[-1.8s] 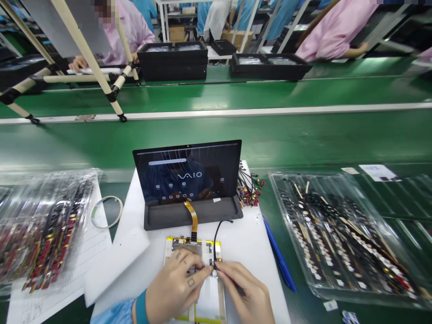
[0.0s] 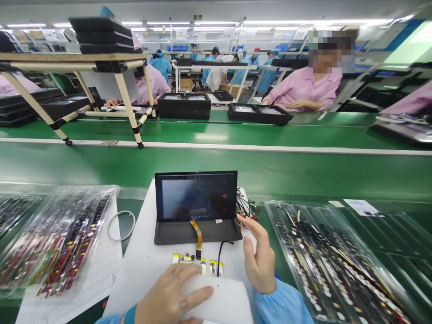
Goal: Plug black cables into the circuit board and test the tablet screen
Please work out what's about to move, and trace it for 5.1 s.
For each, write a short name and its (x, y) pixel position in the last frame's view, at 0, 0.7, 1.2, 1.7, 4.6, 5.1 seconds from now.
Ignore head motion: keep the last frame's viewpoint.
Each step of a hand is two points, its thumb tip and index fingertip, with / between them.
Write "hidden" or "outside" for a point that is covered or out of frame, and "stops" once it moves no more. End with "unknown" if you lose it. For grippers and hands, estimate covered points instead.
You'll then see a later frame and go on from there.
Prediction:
white foam pad: (215, 303) (212, 282) (207, 288) (221, 290) (222, 282) (221, 284)
left hand: (203, 316)/(209, 289) (208, 295)/(219, 289) (205, 305)/(211, 284) (203, 299)/(214, 294) (208, 287)/(216, 282) unknown
right hand: (246, 235)/(242, 216) (254, 239)/(251, 226) (252, 242)/(247, 235) (246, 227)/(245, 211) unknown

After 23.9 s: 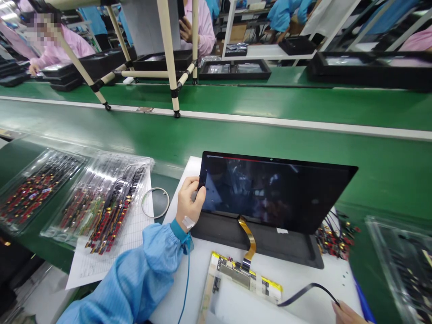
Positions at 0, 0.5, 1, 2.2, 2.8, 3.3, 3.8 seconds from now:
white foam pad: (251, 310) (251, 310) (251, 310) (251, 310) (244, 293) (167, 254) (167, 254)
left hand: (203, 187)/(206, 192) (201, 186)/(207, 190) (199, 185)/(204, 189) (183, 187)/(175, 178) (209, 274)/(222, 274) unknown

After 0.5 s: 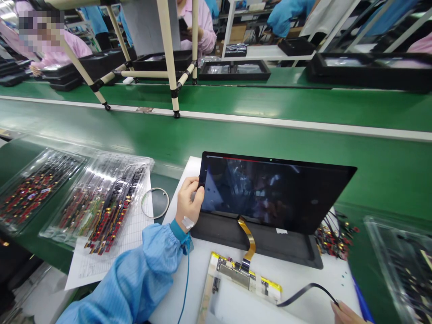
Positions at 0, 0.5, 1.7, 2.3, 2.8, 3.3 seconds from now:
white foam pad: (251, 310) (251, 310) (251, 310) (243, 293) (166, 255) (166, 255)
left hand: (201, 186)/(207, 190) (198, 185)/(204, 189) (182, 187)/(175, 179) (208, 275)/(222, 274) unknown

